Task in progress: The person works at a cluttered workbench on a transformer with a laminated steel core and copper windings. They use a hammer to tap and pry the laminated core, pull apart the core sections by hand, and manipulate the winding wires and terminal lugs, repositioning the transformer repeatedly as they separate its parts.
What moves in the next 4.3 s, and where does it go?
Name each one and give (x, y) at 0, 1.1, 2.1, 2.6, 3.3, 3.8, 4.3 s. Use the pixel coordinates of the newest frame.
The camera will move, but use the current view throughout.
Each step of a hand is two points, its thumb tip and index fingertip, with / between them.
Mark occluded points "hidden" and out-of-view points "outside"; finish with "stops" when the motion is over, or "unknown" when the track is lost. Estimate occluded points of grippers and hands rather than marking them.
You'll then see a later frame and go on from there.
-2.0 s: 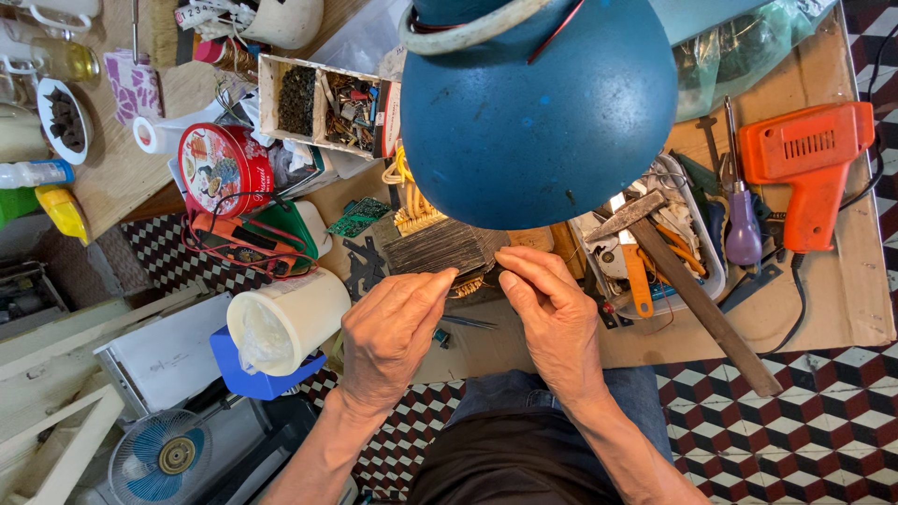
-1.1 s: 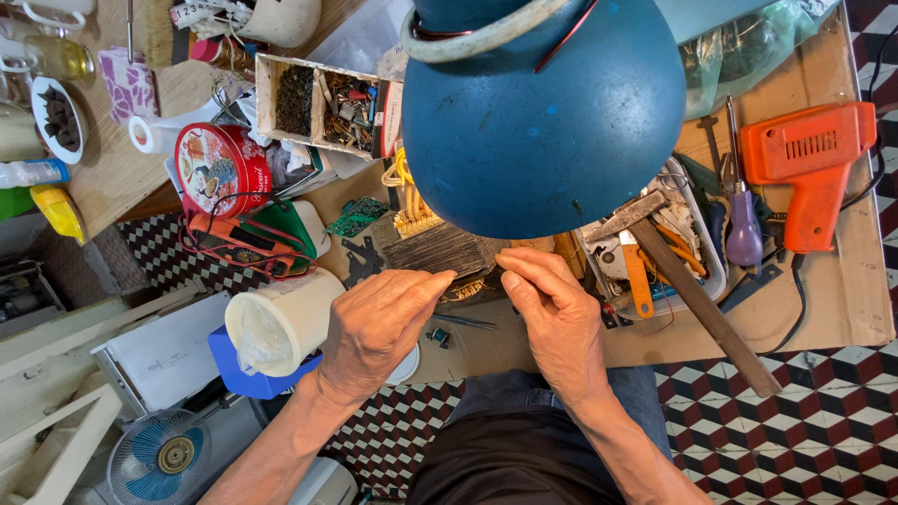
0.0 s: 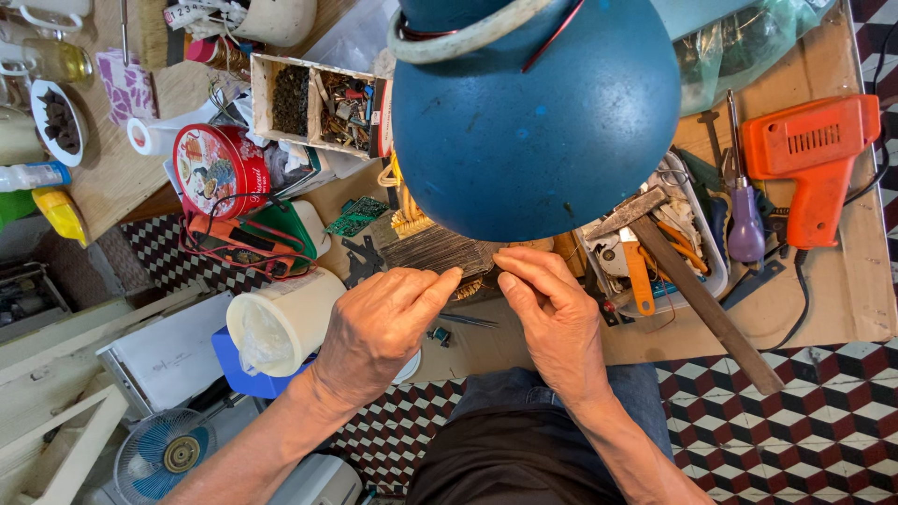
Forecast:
transformer with laminated steel core: (436, 250) (437, 254) (436, 253) (447, 248) (475, 230) (464, 233) (464, 229)
wooden-handled hammer: (688, 286) (688, 286) (688, 286) (688, 286) (688, 286) (673, 279) (685, 256)
left hand: (428, 302)/(453, 268) (449, 308)/(459, 279) (457, 295)/(460, 269) (451, 280)/(432, 229) (463, 248)/(435, 219) (435, 264)/(441, 209) (441, 250)/(440, 198)
right hand: (505, 281)/(497, 257) (500, 280)/(497, 266) (499, 269)/(510, 243) (508, 254)/(517, 227) (537, 223)/(554, 201) (636, 254)/(689, 223) (654, 250)/(681, 224)

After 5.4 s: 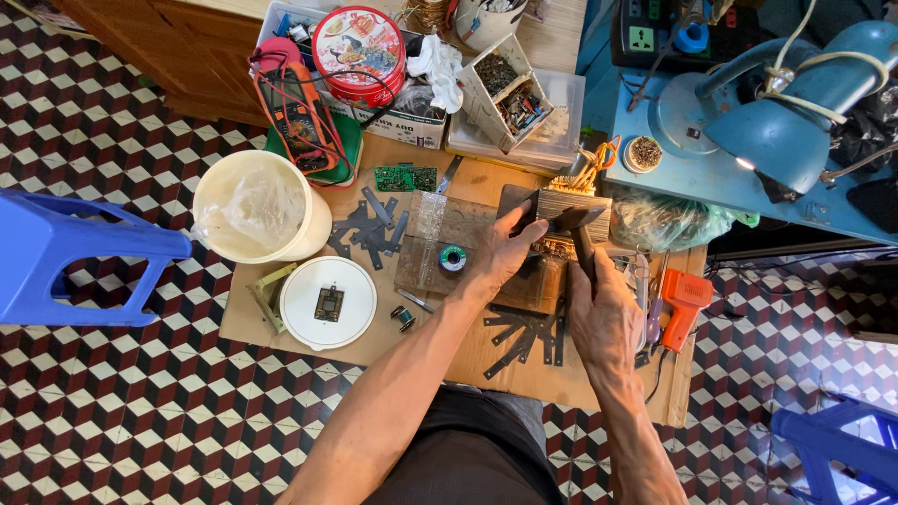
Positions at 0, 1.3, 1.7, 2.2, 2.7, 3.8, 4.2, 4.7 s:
wooden-handled hammer: (588, 267) (458, 292) (480, 301) (487, 306) (482, 300) (498, 280) (629, 315) (601, 287)
left hand: (554, 215)/(542, 191) (477, 228)/(476, 248) (494, 237)/(489, 250) (499, 239)/(494, 258) (491, 233)/(485, 243) (502, 223)/(498, 231) (599, 257)/(582, 228) (557, 242)/(567, 196)
right hand: (580, 270)/(592, 248) (562, 263)/(587, 241) (579, 229)/(602, 205) (578, 229)/(593, 209) (567, 228)/(579, 214) (582, 268)/(598, 240) (627, 280)/(622, 274) (612, 232)/(593, 229)

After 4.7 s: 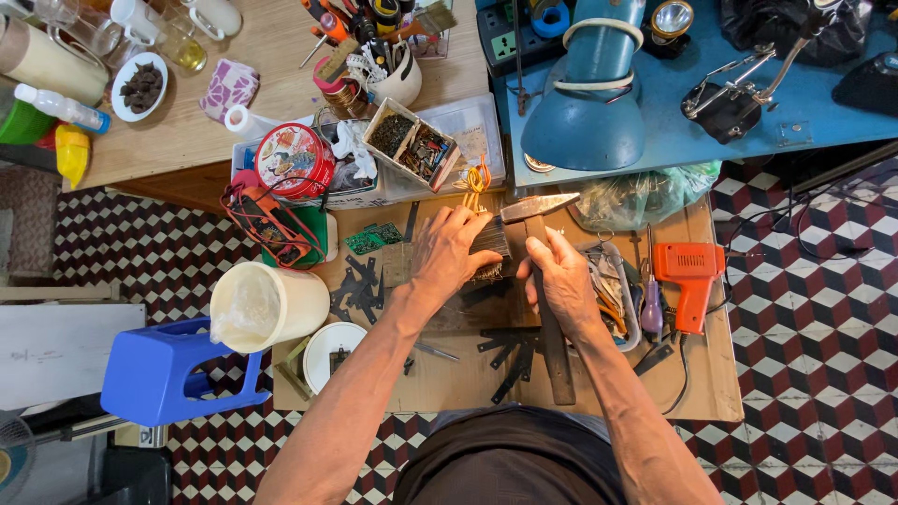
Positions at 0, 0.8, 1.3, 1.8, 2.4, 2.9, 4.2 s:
transformer with laminated steel core: (484, 241) (480, 244) (474, 244) (474, 244) (474, 244) (470, 248) (465, 248)
wooden-handled hammer: (547, 295) (547, 336) (612, 301) (632, 324) stops
thin steel lamination strip: hidden hidden hidden hidden (529, 352) (553, 293) (488, 271)
left hand: (498, 261)/(490, 216) (496, 263)/(488, 216) (471, 254)/(450, 216) (486, 371)/(485, 368) (447, 280)/(431, 226) (436, 282)/(429, 235) (458, 274)/(461, 262)
right hand: (533, 240)/(524, 240) (534, 282)/(524, 280) (596, 296)/(607, 259) (523, 351)/(526, 328) (530, 354)/(538, 352) (564, 306)/(564, 303) (525, 279)/(520, 270)

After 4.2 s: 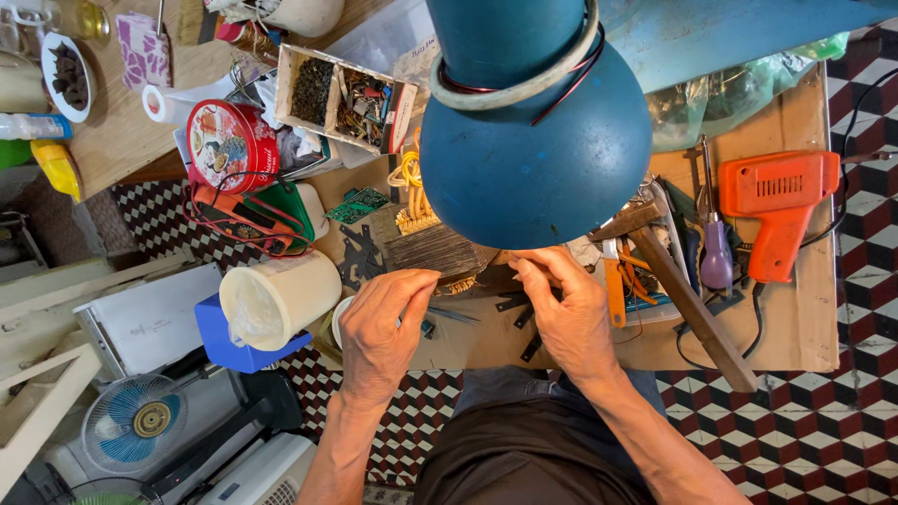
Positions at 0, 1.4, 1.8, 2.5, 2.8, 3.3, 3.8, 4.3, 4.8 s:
transformer with laminated steel core: (432, 251) (422, 252) (419, 252) (415, 255) (405, 261) hidden hidden hidden hidden
thin steel lamination strip: (470, 271) (454, 274) (453, 273) (442, 271) hidden hidden hidden hidden hidden
right hand: (522, 268)/(516, 253) (477, 280)/(462, 248) (477, 284)/(466, 252) (491, 249)/(468, 227) (504, 243)/(505, 228) (503, 255)/(491, 238) (505, 255)/(490, 237) (489, 259)/(476, 234) (479, 260)/(469, 229)

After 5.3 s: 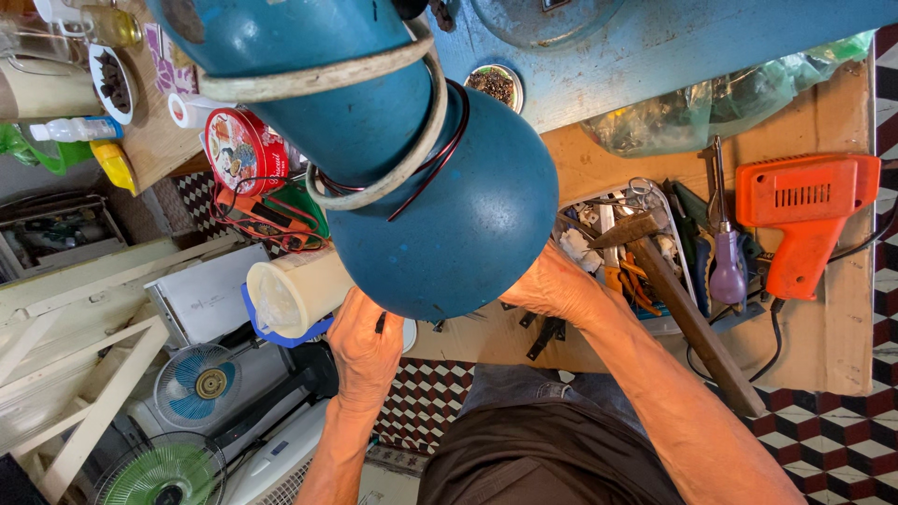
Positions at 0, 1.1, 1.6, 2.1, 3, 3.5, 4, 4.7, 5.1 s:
transformer with laminated steel core: hidden (451, 251) (489, 235) (510, 225) (515, 221) (516, 220) (507, 223) (497, 224) (495, 223)
thin steel lamination strip: hidden (394, 290) (397, 280) (402, 275) (411, 278) (408, 276) (420, 271) (429, 258) (444, 256)
left hand: (401, 295)/(394, 286) (385, 302)/(386, 293) (392, 298)/(394, 291) (399, 287)/(392, 279) (408, 287)/(400, 279) (406, 285)/(396, 279) (419, 282)/(410, 272) (405, 267)/(417, 256) (426, 263)/(435, 253)
right hand: (464, 277)/(461, 240) (495, 275)/(503, 207) (519, 241)/(528, 216) (541, 236)/(547, 209) (550, 232)/(556, 206) (551, 232)/(560, 206) (540, 236)/(548, 209) (531, 236)/(536, 210) (530, 236)/(535, 211)

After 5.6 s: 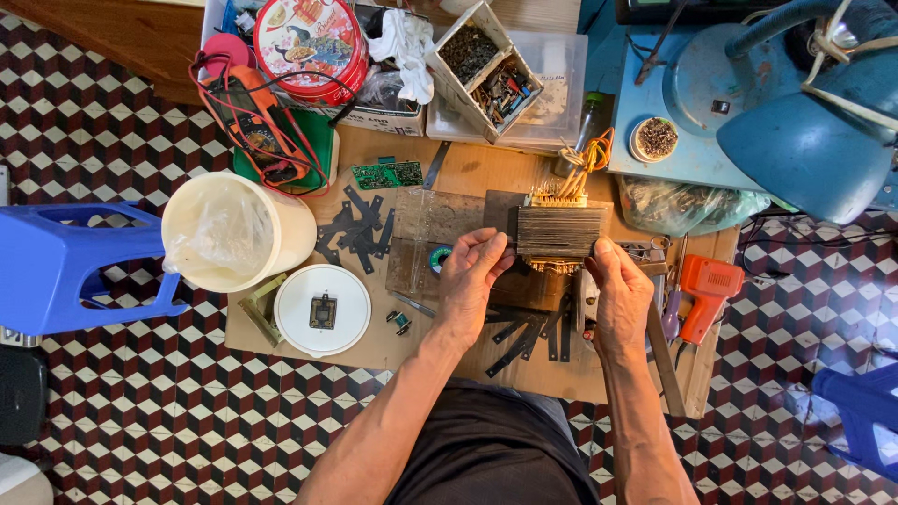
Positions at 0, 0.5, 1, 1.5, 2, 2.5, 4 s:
transformer with laminated steel core: (558, 233) (556, 230) (557, 228) (550, 223) (554, 224) (555, 226) (526, 227)
left hand: (498, 242)/(494, 232) (495, 238)/(491, 231) (509, 254)/(488, 241) (538, 255)/(498, 238) (532, 252)/(513, 241) (530, 235)/(507, 229) (525, 245)/(494, 209)
right hand: (607, 246)/(593, 234) (602, 244)/(591, 230) (569, 257)/(576, 234) (580, 244)/(583, 235) (599, 247)/(603, 231) (590, 233)/(581, 217) (526, 317)/(539, 323)

